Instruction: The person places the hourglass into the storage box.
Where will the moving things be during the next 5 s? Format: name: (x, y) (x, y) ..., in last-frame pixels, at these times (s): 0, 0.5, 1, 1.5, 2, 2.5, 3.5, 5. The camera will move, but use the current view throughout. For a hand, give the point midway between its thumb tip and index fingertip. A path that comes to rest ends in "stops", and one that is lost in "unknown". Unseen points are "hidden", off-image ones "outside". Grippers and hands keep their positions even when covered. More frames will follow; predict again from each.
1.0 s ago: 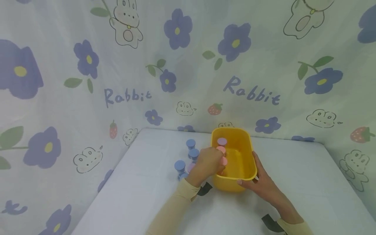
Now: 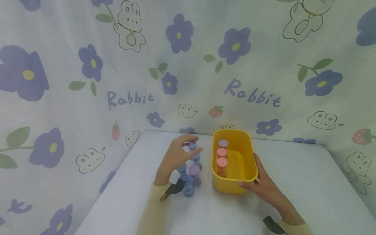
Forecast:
blue hourglass: (182, 172) (182, 172) (182, 172) (182, 172) (182, 172) (182, 172) (178, 162) (215, 132)
left hand: (195, 145) (173, 149) (169, 159) (170, 166) (174, 168) (175, 169) (169, 157) (209, 125)

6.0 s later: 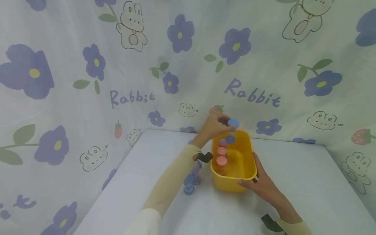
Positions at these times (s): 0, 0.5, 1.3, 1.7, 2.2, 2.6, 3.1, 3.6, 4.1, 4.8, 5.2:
blue hourglass: (231, 131) (236, 135) (236, 144) (236, 148) stops
left hand: (228, 125) (234, 129) (233, 139) (233, 142) (232, 148) (232, 147) (232, 146) (228, 132) (198, 132) (181, 144) (184, 148)

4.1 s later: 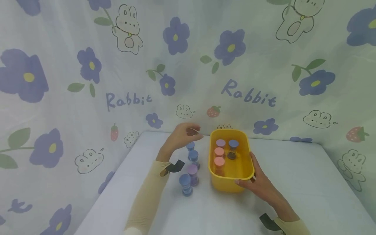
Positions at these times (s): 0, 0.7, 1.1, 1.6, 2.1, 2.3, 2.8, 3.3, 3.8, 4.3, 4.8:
blue hourglass: hidden (195, 160) (195, 160) (195, 160) (194, 160) (195, 160) (195, 160) (193, 159) (183, 151) (186, 141) (200, 133)
left hand: (196, 133) (179, 146) (182, 149) (185, 153) (187, 154) (188, 155) (188, 156) (186, 154) (176, 145) (179, 135) (193, 126)

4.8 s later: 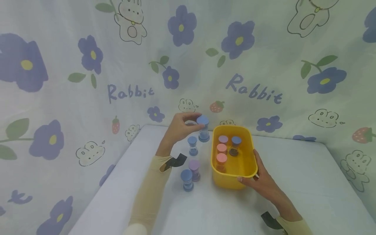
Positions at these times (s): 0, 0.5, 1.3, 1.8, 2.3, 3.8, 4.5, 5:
blue hourglass: (203, 129) (217, 129) (229, 133) (234, 137) (237, 143) (237, 153) stops
left hand: (197, 121) (211, 122) (225, 126) (231, 131) (234, 138) (232, 152) stops

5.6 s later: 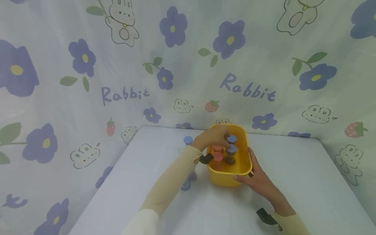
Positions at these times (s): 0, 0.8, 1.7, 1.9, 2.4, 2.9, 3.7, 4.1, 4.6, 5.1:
blue hourglass: (188, 142) (188, 142) (188, 142) (188, 142) (188, 142) (186, 145) (186, 145) (185, 145) (181, 145) (178, 141)
left hand: (224, 145) (184, 137) (175, 136) (175, 137) (177, 140) (181, 141) (182, 142) (181, 143) (177, 141) (174, 138)

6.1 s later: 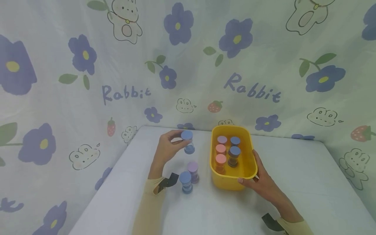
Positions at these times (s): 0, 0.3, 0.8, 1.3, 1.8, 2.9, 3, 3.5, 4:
blue hourglass: (188, 142) (192, 145) (199, 146) (216, 145) (229, 152) (237, 164) (237, 165) (237, 167) (236, 168)
left hand: (181, 138) (186, 139) (194, 140) (212, 139) (225, 147) (234, 161) (233, 162) (233, 166) (232, 168)

